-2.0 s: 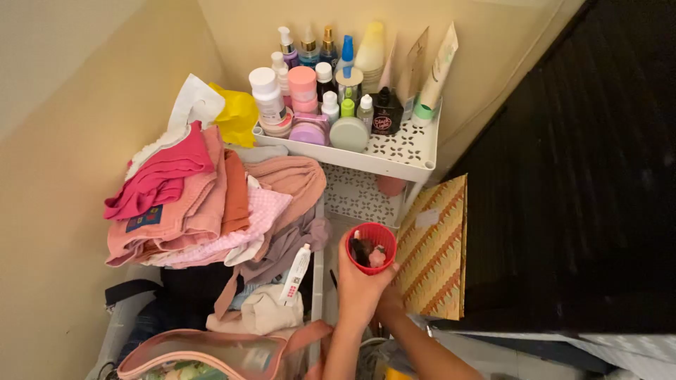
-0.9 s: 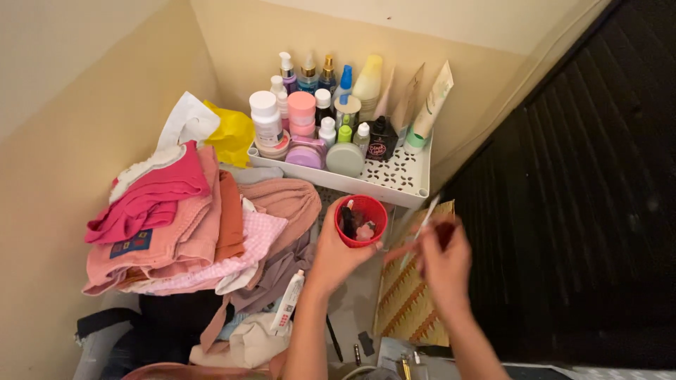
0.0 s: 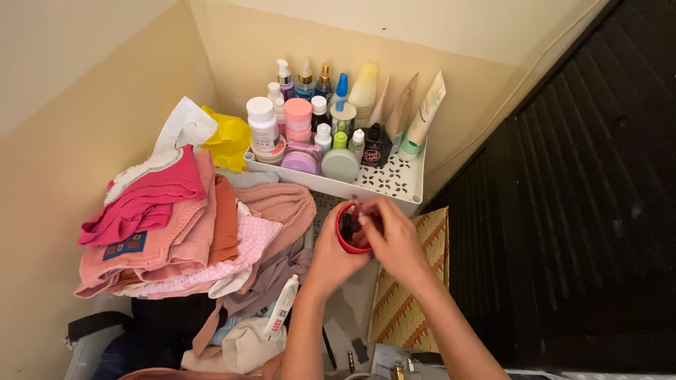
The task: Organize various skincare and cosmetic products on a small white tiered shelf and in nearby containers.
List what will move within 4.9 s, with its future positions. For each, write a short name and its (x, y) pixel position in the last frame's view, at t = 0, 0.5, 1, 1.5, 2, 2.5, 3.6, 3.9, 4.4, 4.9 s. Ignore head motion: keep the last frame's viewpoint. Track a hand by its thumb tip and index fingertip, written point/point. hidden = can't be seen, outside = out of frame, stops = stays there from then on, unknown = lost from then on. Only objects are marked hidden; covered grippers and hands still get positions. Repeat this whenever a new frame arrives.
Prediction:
red mesh cup: (354, 229) (372, 212) (411, 145) (391, 158) (385, 165) stops
light blue makeup brush with lip gloss tubes: (361, 211) (366, 200) (407, 134) (387, 147) hidden hidden (381, 145) stops
black makeup pencil: (328, 347) (328, 347) (328, 347) (328, 347) (328, 347) (328, 347) (339, 294) (366, 271) (455, 153) (419, 100)
left hand: (377, 250)/(353, 202) (392, 235)/(362, 187) (434, 173)/(397, 115) (398, 179)/(380, 124) (382, 139)/(383, 129) (352, 139)/(371, 135) (336, 307)/(323, 292) (351, 284)/(348, 269) (409, 209)/(395, 178) (359, 205)/(349, 183)
right hand: (363, 218)/(368, 209) (395, 207)/(392, 207) (436, 138)/(440, 142) (406, 145)/(411, 149) (401, 128)/(401, 111) (379, 158)/(389, 138) (352, 317)/(359, 314) (371, 268)/(373, 265) (430, 151)/(434, 142) (410, 95)/(428, 79)

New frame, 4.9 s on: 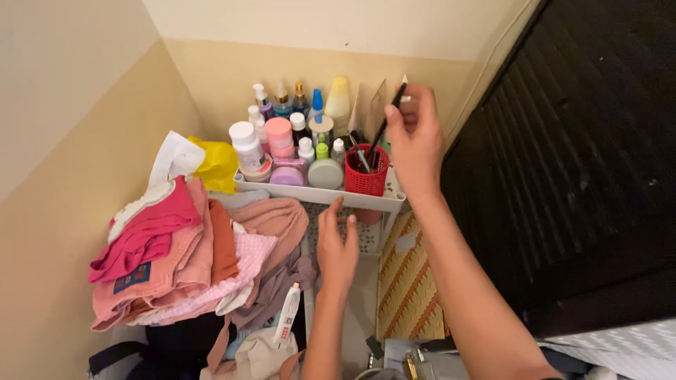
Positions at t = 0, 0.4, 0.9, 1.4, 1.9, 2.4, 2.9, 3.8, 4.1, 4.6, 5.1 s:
black makeup pencil: (386, 121) (373, 142) stops
small black clip: (374, 346) (374, 346) (374, 346) (374, 346) (374, 346) hidden hidden (382, 151) hidden hidden hidden
small perfume bottle with gold cap: (411, 366) (411, 366) (411, 366) (411, 366) (411, 366) (411, 366) (411, 366) (411, 366) (411, 366) (411, 366) (397, 368)
left hand: (350, 218)/(339, 198) (349, 224)/(340, 204) (364, 253)/(358, 241) (385, 276)/(375, 262) (388, 320)/(380, 315) (364, 360)/(353, 353) (361, 354)/(354, 353) (375, 153)/(371, 145) (368, 172)/(370, 158) (389, 306)/(382, 303) (383, 373)/(380, 370)
right hand: (383, 112)/(397, 96) (370, 147)/(378, 131) (384, 296)/(377, 291) (388, 343)/(381, 333) (402, 366)/(391, 356) (384, 364)/(367, 344) (368, 351)/(363, 340) (382, 151)/(382, 142) (397, 176)/(389, 162) (404, 326)/(396, 318) outside/(407, 357)

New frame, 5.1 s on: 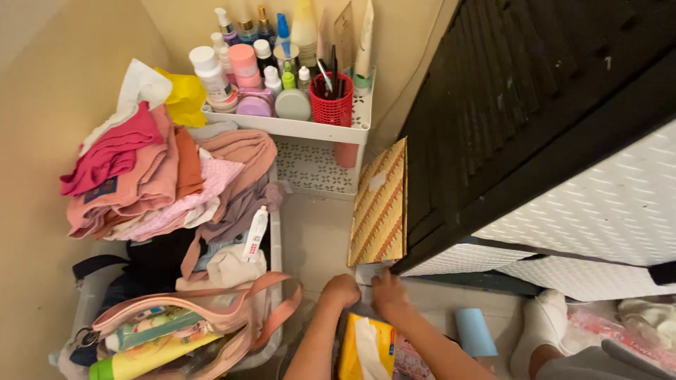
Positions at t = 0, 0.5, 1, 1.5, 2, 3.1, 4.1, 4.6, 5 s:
small perfume bottle with gold cap: (363, 291) (353, 290) (335, 272) (331, 165) (292, 106) (291, 96) (291, 80) (290, 88) (273, 95)
clear perfume bottle with silver top: hidden hidden hidden hidden (330, 104) (335, 91) (349, 66) (343, 60) (337, 55)
left hand: (354, 294)/(352, 293) (343, 292)/(339, 290) (346, 235)/(338, 227) (350, 160)/(343, 156) (323, 112)/(329, 106) (326, 113)/(334, 108) (303, 104)/(303, 99) (303, 110)/(302, 105) (287, 116)/(284, 110)
right hand: (376, 301)/(376, 281) (365, 302)/(355, 285) (336, 293)/(347, 253) (340, 197)/(350, 154) (338, 114)/(352, 68) (341, 93)/(347, 81) (353, 79)/(358, 59) (354, 76)/(354, 56) (351, 88)/(356, 81)

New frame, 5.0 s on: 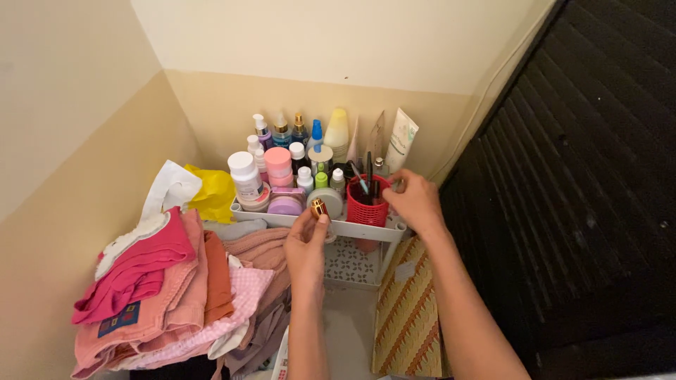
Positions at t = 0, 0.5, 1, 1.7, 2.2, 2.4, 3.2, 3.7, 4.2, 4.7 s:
small perfume bottle with gold cap: (321, 213) (339, 186) (346, 167) (317, 180) (330, 178) (331, 177) (332, 184) (332, 189) stops
left hand: (323, 218)/(318, 208) (344, 194)/(313, 168) (345, 212)/(327, 188) (340, 208)/(294, 184) (335, 215)/(319, 196) (336, 214)/(327, 197) (323, 206)/(317, 192) (324, 204)/(316, 193) stops
right hand: (387, 189)/(390, 180) (337, 190)/(341, 172) (345, 164)/(351, 148) (311, 182)/(313, 169) (327, 179)/(325, 165) (332, 178)/(327, 165) (336, 187)/(327, 177) (333, 187)/(332, 180) (373, 196)/(382, 188) (365, 185)/(379, 180)

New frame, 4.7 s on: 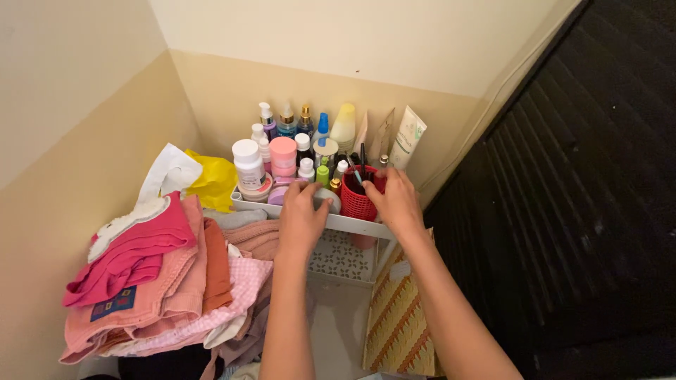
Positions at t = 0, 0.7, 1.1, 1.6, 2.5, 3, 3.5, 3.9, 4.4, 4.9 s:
white printed sachet: hidden outside outside outside outside (347, 366) (333, 329) (318, 292) (255, 343) (247, 352)
left hand: (330, 201)/(319, 183) (324, 222)/(307, 187) (374, 267)/(355, 233) (414, 341)/(404, 311) (374, 354)/(365, 330) (381, 316)/(374, 297) (378, 301)/(372, 281) (296, 311)/(271, 283) (220, 377)/(190, 350) (350, 341)/(331, 313)
right hand: (367, 183)/(381, 178) (394, 207)/(400, 194) (407, 277)/(408, 258) (406, 364)/(395, 333) outside/(361, 379) outside/(362, 367) (368, 360)/(367, 353) (335, 318)/(335, 304) (288, 364)/(300, 312) outside

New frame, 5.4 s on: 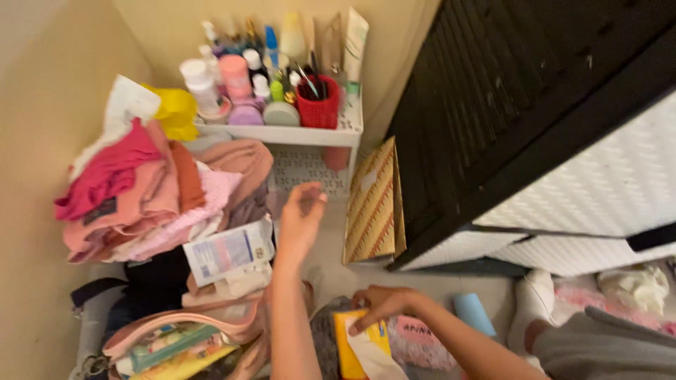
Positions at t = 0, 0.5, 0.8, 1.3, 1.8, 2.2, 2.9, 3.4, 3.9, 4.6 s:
yellow and red tissue pack: (365, 346) (406, 335) (386, 289) stops
white oval basket of toiletries: (327, 340) (327, 340) (347, 338) (348, 325) (335, 278) (332, 274) (319, 266) stops
grey cloth: (325, 336) (325, 336) (325, 336) (325, 336) (325, 336) (325, 336) (321, 205) (307, 159) (172, 122) (185, 130)
left hand: (322, 197)/(317, 186) (328, 197)/(324, 186) (326, 196)/(322, 187) (319, 194)/(317, 185) (318, 190)/(315, 182) (321, 196)/(310, 186) (324, 235)/(298, 207) (299, 167)/(291, 146) (204, 139)/(157, 98) (265, 154)/(237, 125)
right hand: (354, 334)/(355, 312) (391, 313)/(396, 292) (359, 322)/(355, 293) (348, 311)/(342, 297) (316, 250)/(310, 240) (307, 226)/(305, 220) (322, 181)/(320, 178) (317, 202)/(309, 147) (203, 169)/(180, 123) (332, 222)/(322, 210)

